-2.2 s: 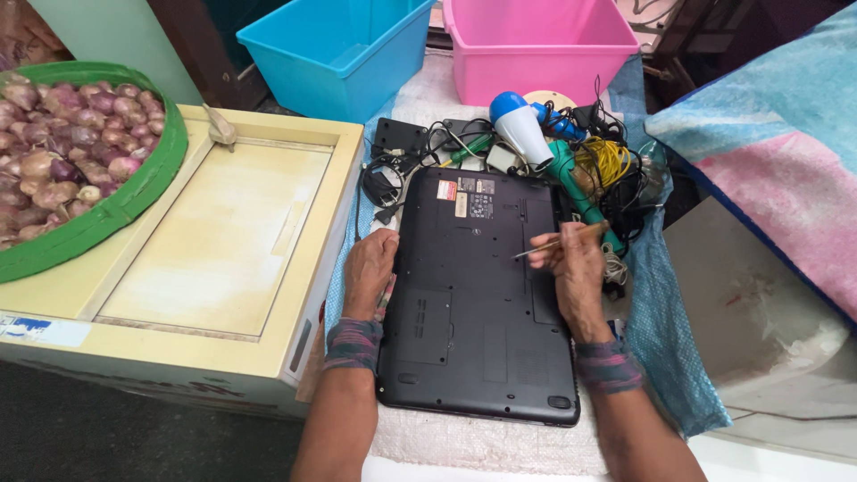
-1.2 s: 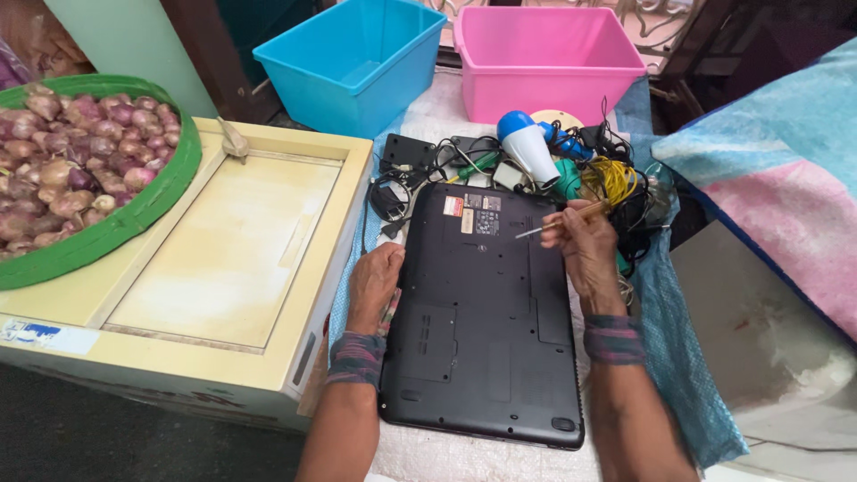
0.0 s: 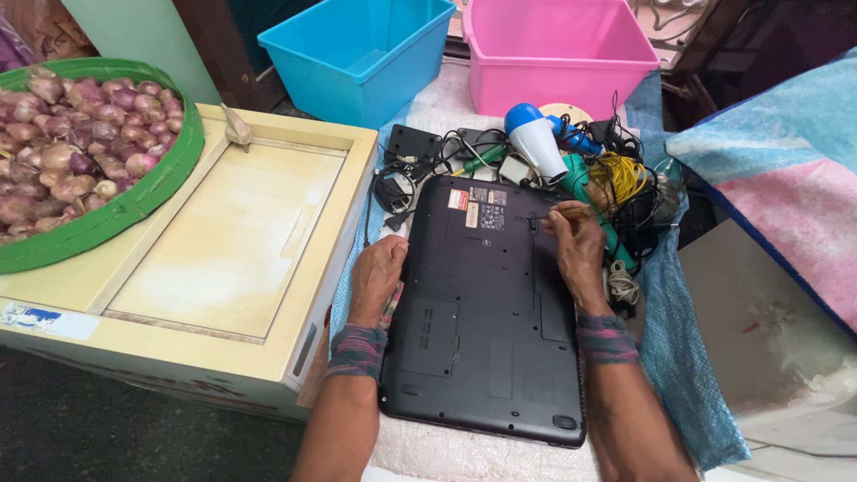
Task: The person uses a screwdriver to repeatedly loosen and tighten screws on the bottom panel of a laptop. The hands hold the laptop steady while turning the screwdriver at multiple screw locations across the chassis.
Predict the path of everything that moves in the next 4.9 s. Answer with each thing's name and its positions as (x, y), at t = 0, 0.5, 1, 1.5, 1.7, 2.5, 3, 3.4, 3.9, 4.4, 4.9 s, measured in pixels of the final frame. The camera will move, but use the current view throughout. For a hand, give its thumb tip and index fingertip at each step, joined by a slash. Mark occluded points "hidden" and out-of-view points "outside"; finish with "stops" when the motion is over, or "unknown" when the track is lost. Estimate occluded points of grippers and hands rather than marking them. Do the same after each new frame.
screwdriver with amber handle: (565, 214) (566, 214) (565, 217) (551, 224) (547, 226) (549, 225) (522, 231) (512, 227) (510, 232) (505, 234) (498, 242)
left hand: (401, 242)/(403, 243) (403, 242)/(403, 242) (402, 242)/(403, 241) (404, 241)/(403, 241) (404, 242)/(403, 241) (403, 241)/(403, 241) (419, 246)/(405, 240) (412, 242)/(405, 241) stops
right hand: (556, 213)/(558, 210) (561, 210)/(561, 208) (570, 209)/(567, 208) (553, 217)/(547, 221) (548, 219)/(543, 224) (553, 214)/(547, 217) (527, 223)/(525, 219) (535, 220)/(526, 218) (513, 233)/(507, 225) (512, 232)/(505, 228) (502, 239)/(497, 239)

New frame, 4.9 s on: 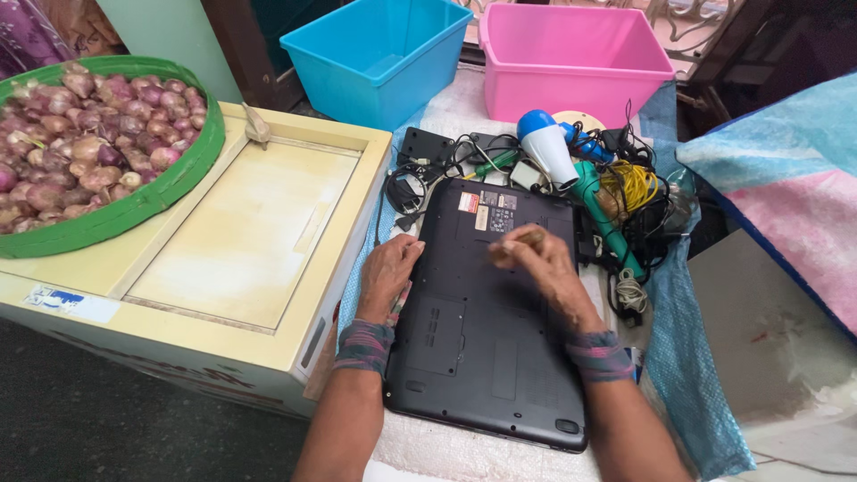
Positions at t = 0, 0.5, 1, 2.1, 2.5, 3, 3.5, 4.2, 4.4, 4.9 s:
screwdriver with amber handle: (509, 246) (502, 254) (486, 260) (485, 272) (463, 270) (443, 245) (457, 251) (447, 251) (458, 247) (467, 244)
right hand: (514, 244)/(508, 244) (506, 246)/(500, 247) (496, 252)/(486, 249) (495, 260)/(482, 261) (471, 273)/(460, 266) (440, 244)/(444, 251) (459, 241)/(455, 251) (440, 251)/(441, 254) (453, 234)/(449, 242) (470, 239)/(463, 234)

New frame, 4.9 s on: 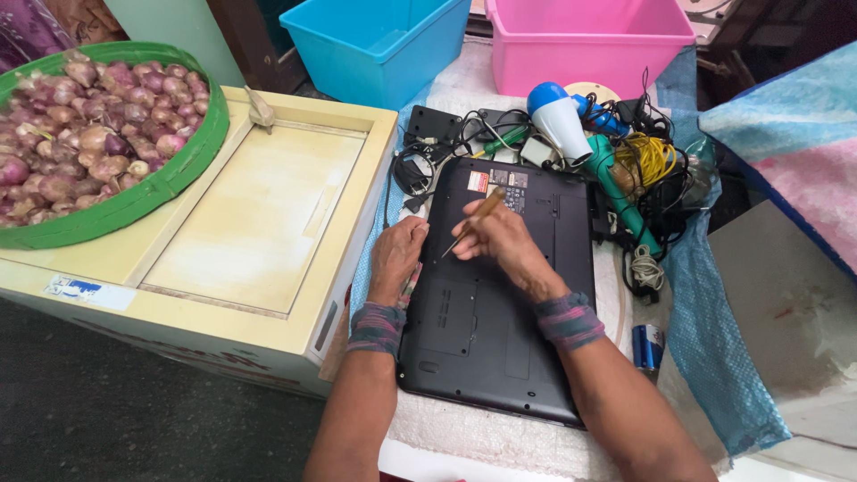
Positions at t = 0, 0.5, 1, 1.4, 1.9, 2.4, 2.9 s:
screwdriver with amber handle: (474, 222) (453, 225) (513, 211) (498, 209) (473, 232) (457, 234) (458, 235)
right hand: (477, 217)/(470, 212) (441, 233)/(450, 231) (503, 198)/(504, 204) (484, 211)/(491, 217) (468, 224)/(465, 233) (452, 237)/(456, 235) (447, 241)/(454, 244)

